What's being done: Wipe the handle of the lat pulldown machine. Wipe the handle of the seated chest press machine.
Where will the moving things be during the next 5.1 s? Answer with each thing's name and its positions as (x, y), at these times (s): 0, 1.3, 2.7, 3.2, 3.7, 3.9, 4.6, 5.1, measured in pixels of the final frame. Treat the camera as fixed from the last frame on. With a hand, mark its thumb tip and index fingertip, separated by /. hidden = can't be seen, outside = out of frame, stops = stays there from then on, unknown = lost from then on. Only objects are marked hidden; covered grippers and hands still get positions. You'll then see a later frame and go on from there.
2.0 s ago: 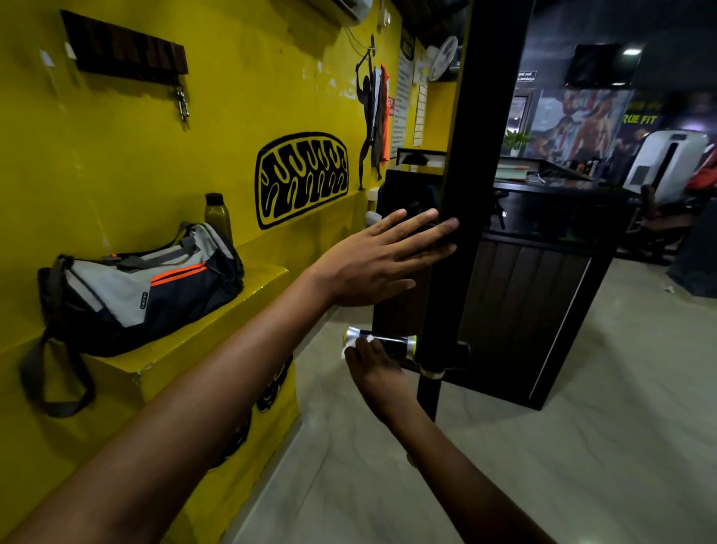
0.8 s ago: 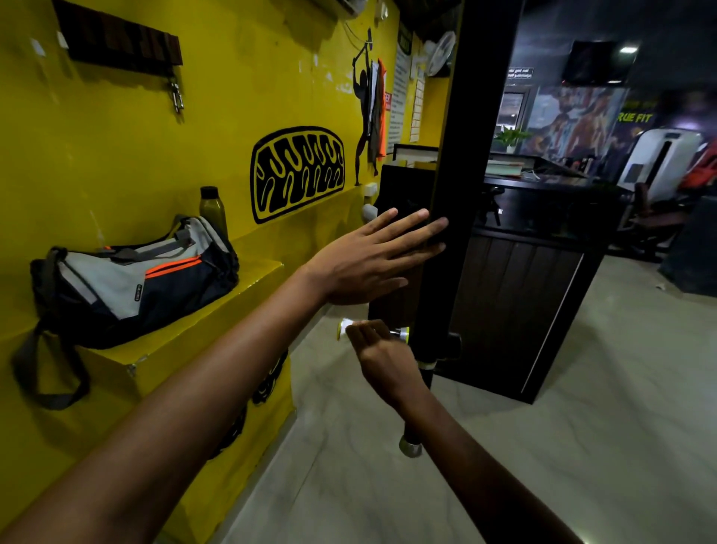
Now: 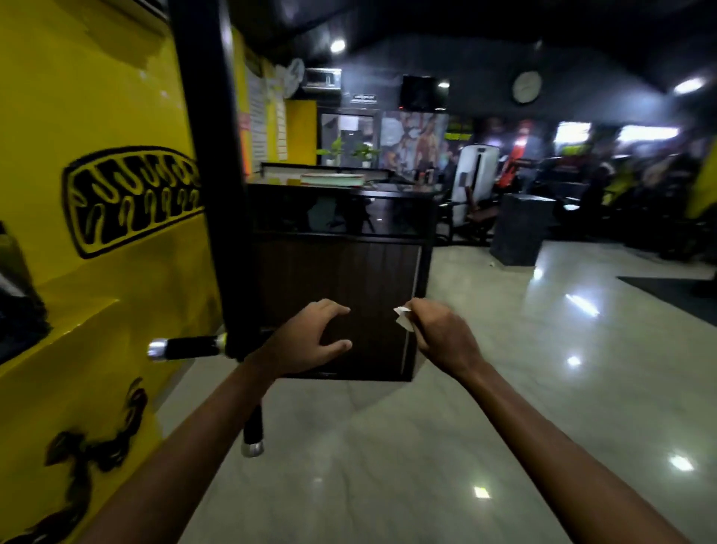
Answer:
small white wipe: (403, 317) outside hidden hidden hidden hidden hidden hidden
left hand: (351, 341)/(350, 307) outside unknown

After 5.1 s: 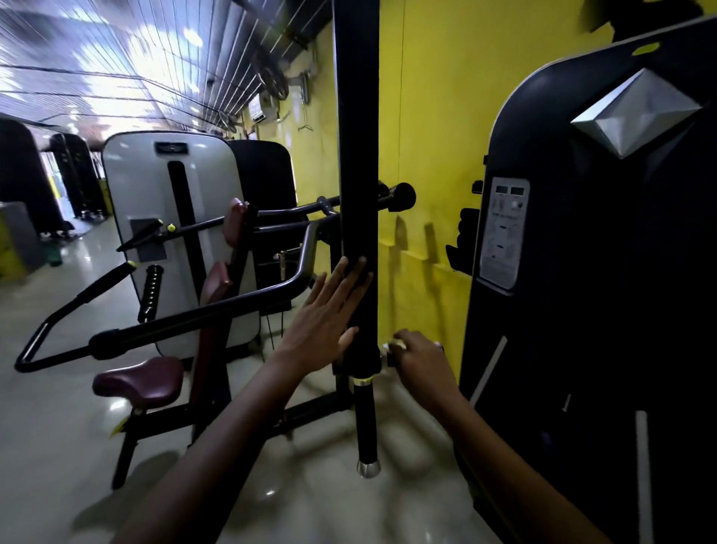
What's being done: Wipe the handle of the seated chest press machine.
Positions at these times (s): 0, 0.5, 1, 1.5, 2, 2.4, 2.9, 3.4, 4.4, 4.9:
small white wipe: (397, 344) (388, 352) (404, 352) (403, 339) (386, 353) (414, 349) (383, 349) (400, 359) (390, 358) (426, 355)
right hand: (395, 361)/(397, 358) (404, 371)/(391, 360) (418, 360)/(401, 340) (414, 349)/(404, 341) (421, 380)/(396, 356) (447, 373)/(417, 349) (402, 364)/(384, 350) (426, 368)/(406, 358) (410, 379)/(393, 369) (448, 369)/(430, 352)

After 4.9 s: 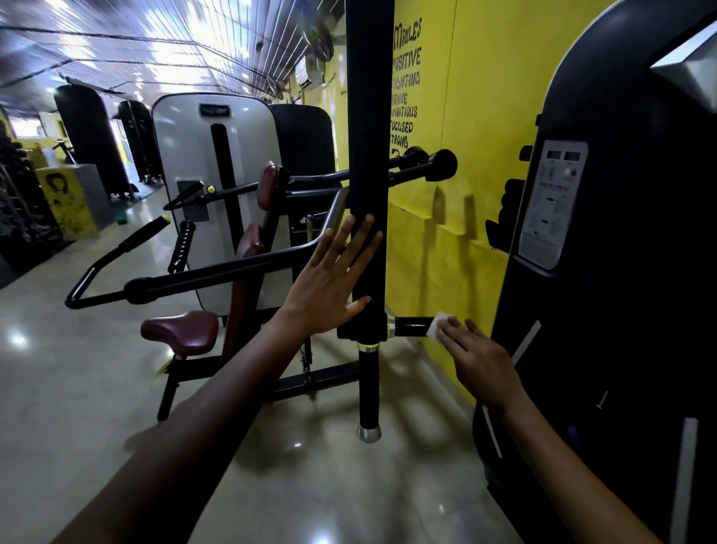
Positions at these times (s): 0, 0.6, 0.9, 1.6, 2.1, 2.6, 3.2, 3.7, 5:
small white wipe: (437, 326) (398, 308) (401, 311) (408, 321) (418, 323) (419, 325) (391, 320) (415, 315) (405, 307)
right hand: (458, 343)/(442, 324) (403, 303)/(399, 306) (405, 300)/(407, 307) (426, 328)/(399, 315) (412, 337)/(414, 316) (425, 332)/(417, 313) (412, 328)/(388, 304) (460, 334)/(430, 318) (424, 331)/(410, 306)

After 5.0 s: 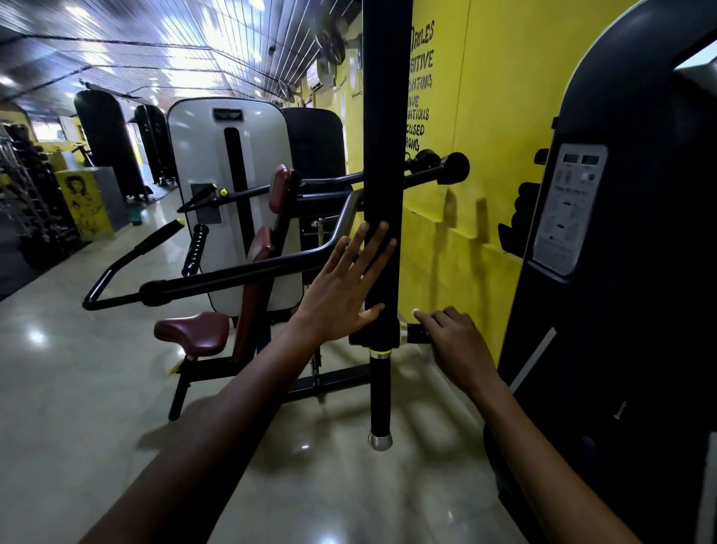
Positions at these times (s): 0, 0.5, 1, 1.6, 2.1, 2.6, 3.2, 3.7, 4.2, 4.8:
small white wipe: (418, 314) (372, 357) (369, 368) (369, 402) (372, 434) (372, 356) (371, 395) (371, 424) (373, 437) (393, 366)
left hand: (387, 303)/(388, 239) (385, 303)/(387, 240) (377, 318)/(382, 258) (381, 318)/(383, 258) (381, 325)/(384, 265) (380, 326)/(384, 265) (380, 326)/(384, 265) (377, 329)/(383, 272) stops
right hand: (438, 339)/(423, 313) (391, 385)/(373, 357) (381, 401)/(371, 373) (385, 444)/(375, 421) (359, 450)/(363, 425) (385, 376)/(377, 369) (378, 402)/(376, 402) (376, 450)/(371, 434) (382, 463)/(379, 459) (388, 362)/(393, 360)

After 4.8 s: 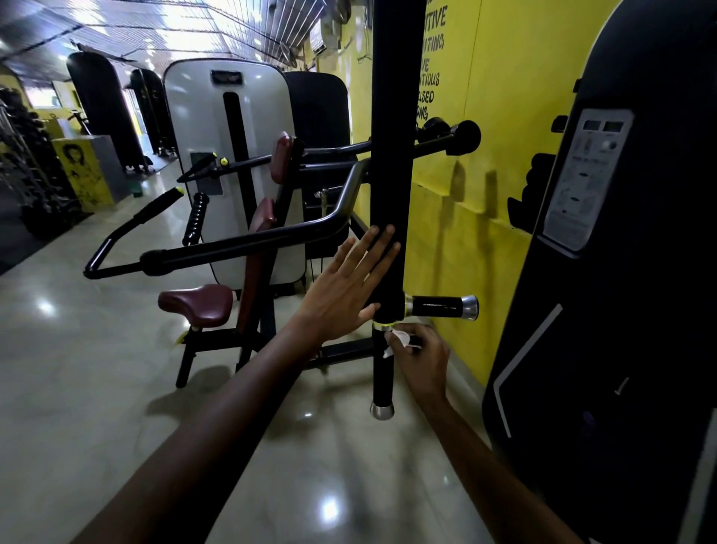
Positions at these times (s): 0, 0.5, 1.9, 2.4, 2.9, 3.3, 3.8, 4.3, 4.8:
small white wipe: (398, 339) (396, 366) (395, 390) (394, 338) hidden hidden hidden hidden (374, 351)
right hand: (393, 335)/(398, 332) (397, 366)/(393, 367) (395, 394)/(390, 392) (394, 334)/(392, 331) (381, 390)/(373, 372) (389, 446)/(385, 433) (383, 370)/(378, 350) (382, 407)/(375, 403) (378, 358)/(373, 349)

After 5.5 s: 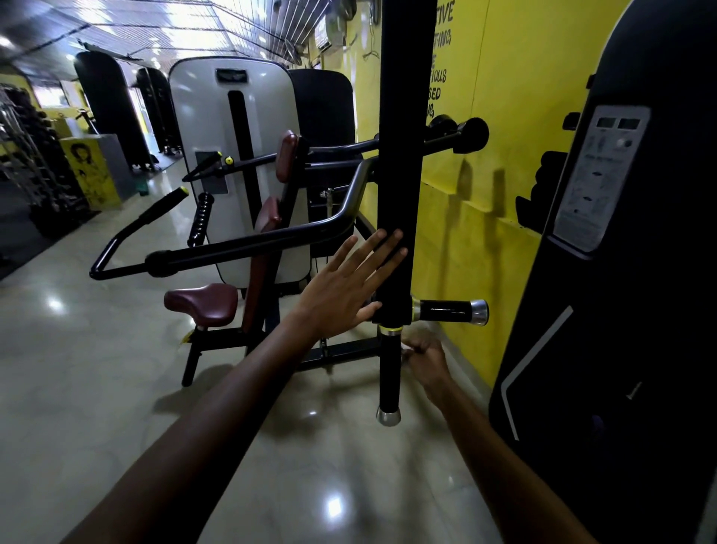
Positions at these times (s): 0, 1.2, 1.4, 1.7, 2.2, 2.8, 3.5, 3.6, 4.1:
small white wipe: (407, 349) (291, 284) (258, 276) (212, 271) (171, 250) (143, 240) (179, 218) (185, 215) (198, 189)
left hand: (383, 301)/(398, 246) (237, 310)/(221, 276) (199, 306)/(178, 275) (129, 298)/(121, 267) (91, 278)/(82, 252) (49, 258)/(52, 236) (91, 232)/(92, 218) (104, 226)/(104, 214) (148, 209)/(135, 200)
right hand: (400, 353)/(392, 350) (299, 278)/(297, 280) (264, 270)/(263, 275) (222, 262)/(210, 265) (177, 242)/(169, 244) (139, 234)/(140, 234) (181, 213)/(180, 214) (189, 208)/(187, 209) (201, 185)/(197, 182)

